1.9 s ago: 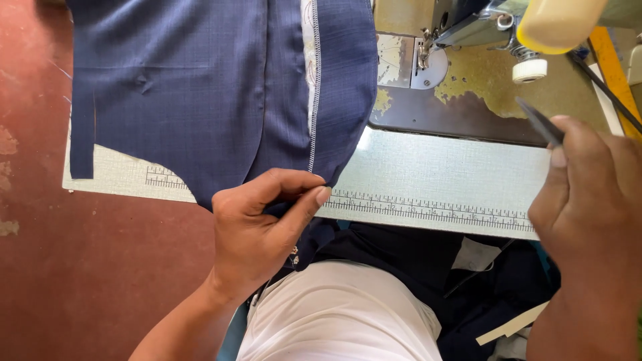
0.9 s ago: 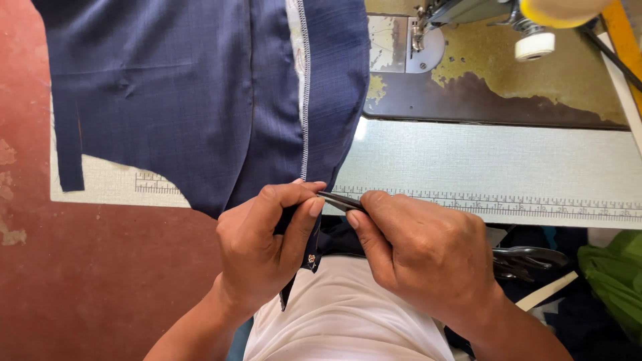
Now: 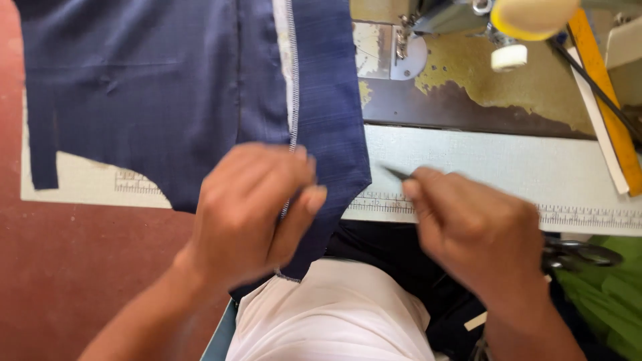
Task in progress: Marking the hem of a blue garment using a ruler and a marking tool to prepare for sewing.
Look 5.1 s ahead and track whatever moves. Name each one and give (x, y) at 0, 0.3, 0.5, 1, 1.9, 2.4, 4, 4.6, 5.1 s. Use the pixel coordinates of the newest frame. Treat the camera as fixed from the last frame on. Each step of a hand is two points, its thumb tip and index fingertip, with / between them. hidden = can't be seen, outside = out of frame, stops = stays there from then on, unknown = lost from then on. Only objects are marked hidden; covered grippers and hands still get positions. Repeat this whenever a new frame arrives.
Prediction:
blue garment: (201, 100) (173, 86) (182, 78) (249, 46) (227, 79) (177, 70) hidden (259, 94) (259, 94)
black-handled tailor's scissors: (487, 221) (549, 161) (562, 153) (567, 154) (540, 142) stops
yellow ruler: (605, 100) (605, 100) (605, 100) (605, 100) (605, 100) (605, 100) (605, 100) (588, 95) (625, 92)
black screwdriver: (607, 100) (607, 100) (607, 100) (607, 100) hidden hidden outside (589, 134) (572, 139)
left hand: (318, 191)/(312, 185) (287, 203)/(283, 127) (259, 177)/(245, 120) (229, 100)/(256, 23) (208, 155)/(151, 83) outside/(19, 173) unknown
right hand: (411, 181)/(415, 187) (494, 118)/(493, 105) (502, 106)/(509, 94) (510, 106)/(521, 89) (382, 225)/(384, 139) (396, 235)/(401, 146) (620, 148)/(641, 128) (608, 138)/(620, 135) (633, 149)/(641, 137)

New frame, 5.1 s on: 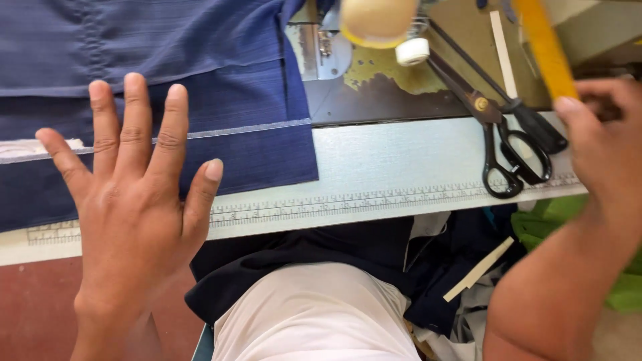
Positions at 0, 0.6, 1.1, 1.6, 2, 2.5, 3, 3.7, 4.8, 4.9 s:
blue garment: (150, 95) (150, 95) (150, 95) (99, 85) (161, 63) (146, 86) (156, 123) (167, 133) stops
yellow ruler: (547, 50) (417, 163) (151, 190) outside (74, 115) (151, 247) (119, 313) (133, 301) (145, 295) (143, 295)
orange tailor's chalk: hidden (577, 108) (577, 108) (577, 108) (577, 108) (510, 133) (442, 158) hidden (244, 202) (238, 199)
left hand: (221, 163)/(185, 92) (264, 221)/(240, 173) (206, 193)/(157, 161) (32, 135)/outside (79, 111)/(66, 73) (213, 185)/(199, 177) (168, 247)/(169, 214) (160, 251)/(155, 216) (163, 250)/(162, 222) (162, 249)/(161, 222)
right hand: (562, 103)/(568, 90) (406, 274)/(393, 236) (304, 309)/(296, 277) (274, 210)/(267, 135) (439, 142)/(440, 112) (579, 104)/(574, 101) (394, 177)/(404, 173) (233, 243)/(238, 237) (215, 208)/(212, 199) (209, 206)/(204, 192)

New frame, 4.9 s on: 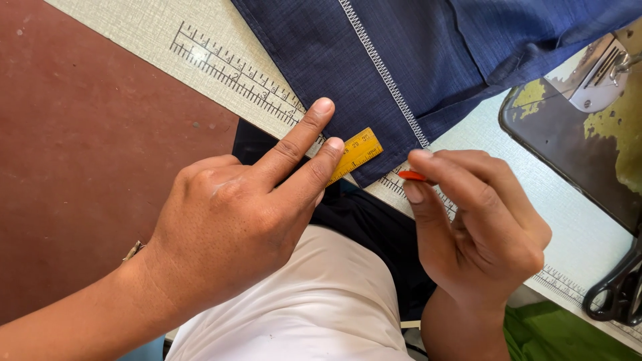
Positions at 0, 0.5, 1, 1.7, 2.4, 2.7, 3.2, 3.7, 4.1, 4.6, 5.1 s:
blue garment: (411, 60) (411, 60) (411, 60) (411, 60) (411, 39) (418, 56) (387, 34) stops
yellow ruler: (261, 208) (268, 205) (269, 201) (270, 202) (264, 216) (222, 185) (221, 191) (225, 189) (225, 188) (227, 186) (225, 196)
orange tailor's chalk: (411, 175) (393, 157) (398, 154) (387, 152) (387, 186) (428, 218) (444, 223) (444, 191) (366, 102) (346, 100) (399, 124)
left hand: (310, 173)/(330, 145) (278, 176)/(327, 143) (269, 182)/(327, 143) (269, 183)/(328, 141) (271, 190)/(334, 146) (264, 131)/(292, 98) (268, 133)/(286, 103) (270, 131)/(288, 101) (265, 129)/(288, 100) (268, 126)/(285, 99) (262, 138)/(284, 105)
right hand: (415, 175)/(424, 158) (395, 148)/(402, 152) (397, 146)/(408, 152) (394, 147)/(395, 148) (403, 191)/(399, 188) (437, 221)/(434, 223) (449, 223)/(450, 224) (453, 194)/(454, 187) (374, 80)/(369, 92) (350, 85)/(345, 98) (352, 114)/(342, 119)

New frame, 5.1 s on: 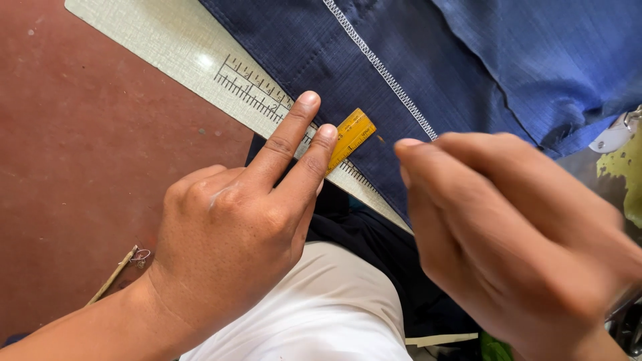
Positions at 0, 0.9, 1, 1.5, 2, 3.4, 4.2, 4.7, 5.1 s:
blue garment: (431, 75) (431, 75) (431, 75) (431, 75) (431, 75) (431, 75) (431, 75) (437, 71) outside
yellow ruler: (266, 216) (265, 210) (267, 211) (267, 210) (271, 202) (275, 195) (255, 206) (205, 199) (193, 238)
orange tailor's chalk: (432, 152) (521, 196) (531, 193) (442, 144) (384, 103) (370, 105) (393, 146) (405, 170) hidden
left hand: (303, 162)/(327, 131) (294, 156)/(315, 121) (295, 157)/(316, 122) (294, 157)/(316, 119) (294, 150)/(316, 114) (295, 148)/(315, 113) (291, 150)/(304, 111) (242, 121)/(243, 67) (245, 168)/(232, 105)
right hand: (399, 147)/(389, 152) (532, 208)/(548, 199) (544, 201)/(561, 191) (447, 139)/(466, 135) (390, 95)/(394, 97) (380, 99)/(382, 101) (401, 154)/(389, 145) (420, 169)/(414, 165) (440, 110)/(432, 106)

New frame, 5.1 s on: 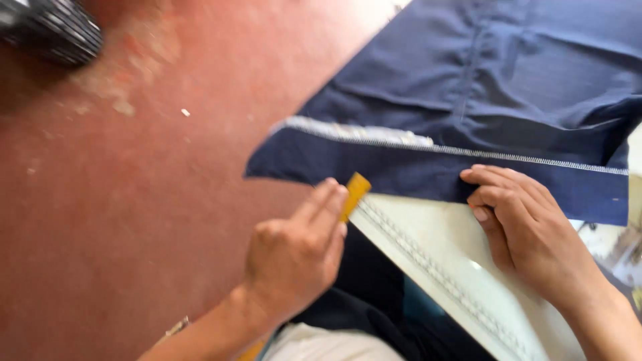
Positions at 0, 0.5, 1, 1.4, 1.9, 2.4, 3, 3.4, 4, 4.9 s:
blue garment: (471, 105) (472, 69) (448, 102) (475, 127) (502, 164) stops
yellow ruler: (301, 271) (336, 197) (429, 241) (404, 239) (452, 210) (448, 230) (455, 220) (455, 220) (448, 220) (413, 214)
orange tailor's chalk: hidden hidden hidden hidden hidden hidden hidden hidden (606, 353) (531, 253)
left hand: (343, 228)/(344, 188) (413, 175)/(436, 137) (492, 193)/(498, 149) (482, 225)/(532, 193) (513, 226)/(561, 217) (506, 231)/(542, 242) (517, 227)/(542, 236) (516, 226)/(540, 237) (503, 218)/(536, 235) (506, 224)/(523, 224)
right hand: (482, 205)/(477, 203) (548, 160)/(547, 155) (492, 294)/(482, 299) outside/(541, 358) outside outside outside outside outside/(621, 356) (537, 254)/(541, 256)

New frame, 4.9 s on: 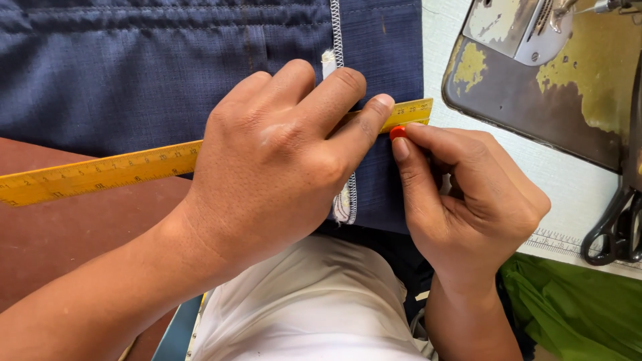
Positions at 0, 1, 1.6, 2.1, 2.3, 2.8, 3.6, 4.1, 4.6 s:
blue garment: (206, 65) (317, 140) outside stops
yellow ruler: (216, 152) (230, 62) (258, 163) (256, 160) (257, 164) (253, 170) (258, 168) (260, 171) (272, 155)
orange tailor's chalk: (398, 131) (400, 244) hidden hidden hidden hidden hidden hidden (469, 236)
left hand: (354, 106)/(377, 96) (365, 38)/(402, 19) (381, 112)/(404, 109) (387, 114)/(412, 105) (389, 119)/(414, 106) (383, 127)/(416, 110) (382, 123)/(420, 111) (388, 132)/(420, 116) (382, 112)/(409, 106)
right hand: (407, 129)/(410, 132) (413, 256)/(404, 247) (414, 260)/(408, 254) (427, 265)/(413, 254) (431, 268)/(415, 259) (442, 276)/(423, 271) outside outside (482, 243)/(473, 233)

